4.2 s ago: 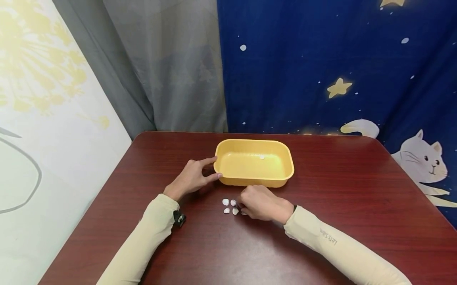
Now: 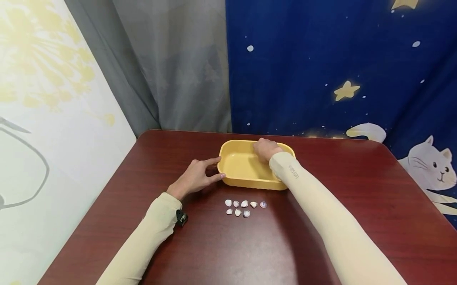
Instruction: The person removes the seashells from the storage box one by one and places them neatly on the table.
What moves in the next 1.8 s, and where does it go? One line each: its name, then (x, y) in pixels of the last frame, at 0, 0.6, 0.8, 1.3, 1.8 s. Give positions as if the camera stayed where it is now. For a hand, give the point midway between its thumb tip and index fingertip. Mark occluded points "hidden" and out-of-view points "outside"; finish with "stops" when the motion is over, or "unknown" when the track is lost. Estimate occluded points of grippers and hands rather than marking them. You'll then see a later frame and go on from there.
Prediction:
small white seashell: hidden hidden (261, 156) (261, 174) (260, 195)
right hand: (258, 155) (258, 163) (257, 165) (258, 173) (256, 192)

